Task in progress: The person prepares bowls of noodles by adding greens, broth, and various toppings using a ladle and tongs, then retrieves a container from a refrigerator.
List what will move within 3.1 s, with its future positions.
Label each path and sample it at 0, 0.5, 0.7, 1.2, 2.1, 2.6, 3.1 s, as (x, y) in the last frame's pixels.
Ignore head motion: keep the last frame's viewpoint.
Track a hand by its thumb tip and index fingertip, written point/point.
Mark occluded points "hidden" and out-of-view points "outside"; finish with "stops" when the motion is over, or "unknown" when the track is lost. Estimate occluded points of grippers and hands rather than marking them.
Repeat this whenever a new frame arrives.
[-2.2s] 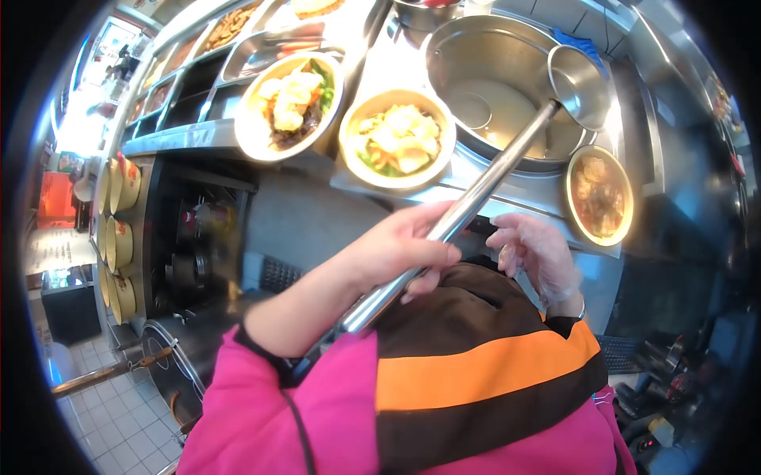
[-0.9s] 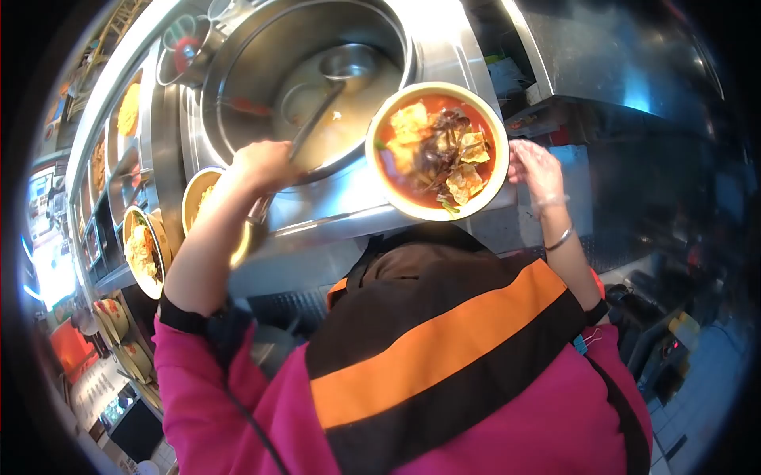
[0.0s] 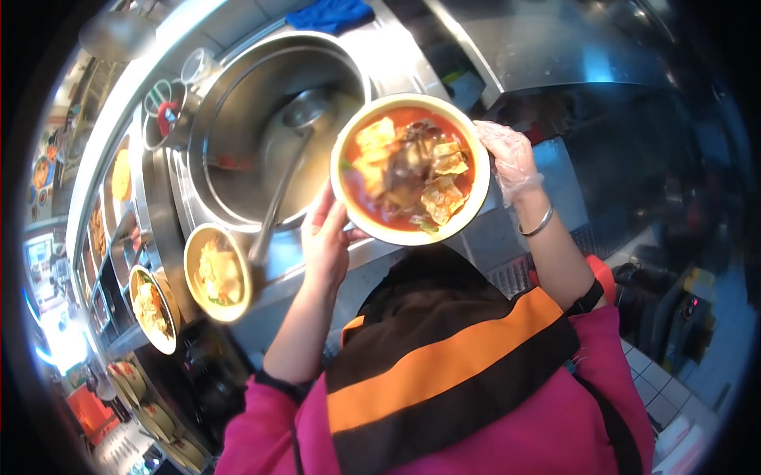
yellow bowl of noodles in red broth: (409, 170) (514, 72) (552, 41) (580, 13) outside stops
yellow bowl of noodles with greens and pale toppings: (218, 272) (218, 272) (218, 272) (218, 272) (218, 272) (219, 271) (248, 332)
left hand: (345, 199)/(338, 173) (422, 73)/(415, 53) (487, 27)/(477, 17) outside (329, 248)/(343, 245) (226, 303)/(224, 298) (258, 370)/(251, 357)
right hand: (480, 135)/(473, 126) (570, 70)/(556, 63) (596, 52)/(585, 44) (615, 31)/(607, 24) (577, 124)/(557, 126) (357, 286)/(350, 288) (381, 269)/(370, 268)

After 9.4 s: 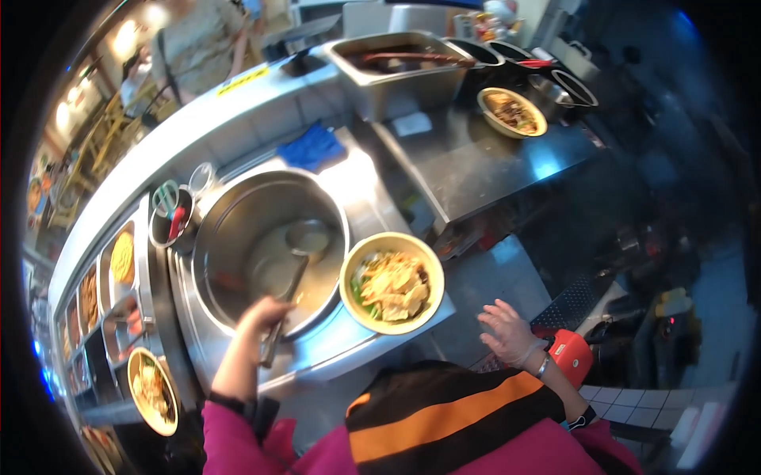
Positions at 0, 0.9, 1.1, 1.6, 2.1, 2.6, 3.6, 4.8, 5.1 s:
long steel ladle: (291, 291) (273, 293) (273, 293) (273, 293) (273, 293) (273, 293) (273, 293) hidden hidden
left hand: (292, 307)/(287, 314) (470, 325)/(457, 299) (477, 307)/(459, 287) (490, 300)/(469, 275) (493, 314)/(468, 298) (471, 363)/(444, 345) (245, 310)/(254, 314) (614, 211)/(611, 212) (648, 184)/(645, 189)
right hand: (487, 337)/(485, 319) (517, 130)/(506, 137) (518, 129)/(506, 134) (513, 129)/(501, 134) (434, 125)/(417, 125) (431, 115)/(420, 111) (536, 274)/(534, 269) (620, 249)/(620, 254) (619, 294)/(616, 299)

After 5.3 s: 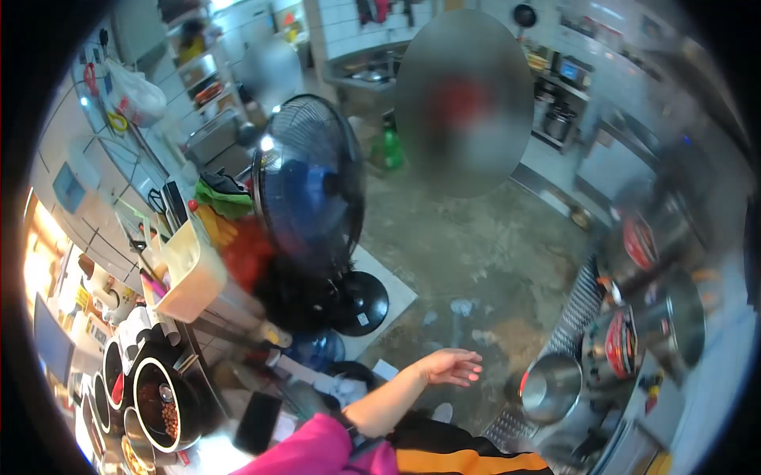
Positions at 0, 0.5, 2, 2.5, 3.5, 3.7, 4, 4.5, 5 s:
left hand: (475, 355)/(482, 360) (451, 184)/(454, 191) (264, 114)/(267, 117) (264, 80)/(265, 82) (249, 68)/(250, 70) (249, 68)/(249, 70) (240, 68)/(240, 69) (212, 79)/(211, 80) (189, 85)/(188, 86)
right hand: (512, 439)/(514, 443) (523, 277)/(524, 274) (292, 99)/(292, 100) (317, 92)/(320, 94) (253, 67)/(253, 69) (256, 68)/(256, 70) (249, 68)/(250, 69) (240, 75)/(239, 76) (208, 76)/(207, 77)

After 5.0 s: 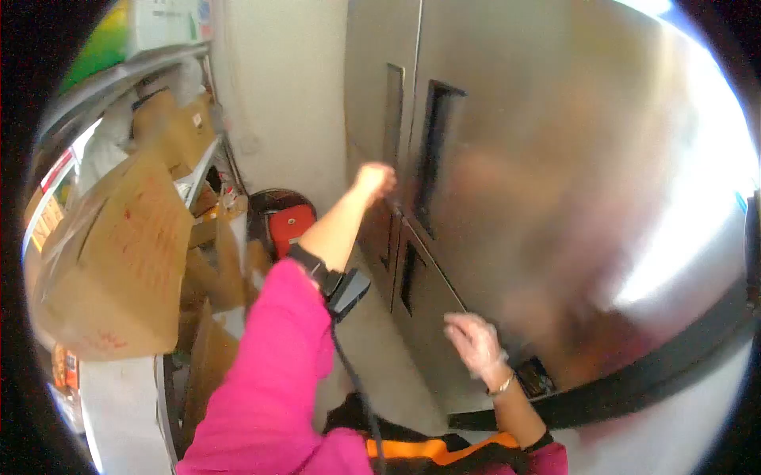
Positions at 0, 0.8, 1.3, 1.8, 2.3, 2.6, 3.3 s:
steel refrigerator door: (378, 95) (276, 139) (289, 120) (287, 132) stops
red paper container with clear lid: hidden (431, 140) (431, 140) (432, 137) (435, 145) (424, 132) (379, 170)
left hand: (391, 171)/(395, 172) (248, 167)/(258, 166) (239, 175)/(220, 167) (420, 134)/(422, 138) (420, 139)/(422, 139) (401, 125)/(406, 129) (427, 139)/(430, 154)
right hand: (453, 332)/(453, 321) (379, 203)/(380, 197) (392, 160)/(392, 152) (417, 186)/(428, 178) (385, 203)/(390, 205) (415, 155)/(419, 161) (400, 165)/(392, 166)

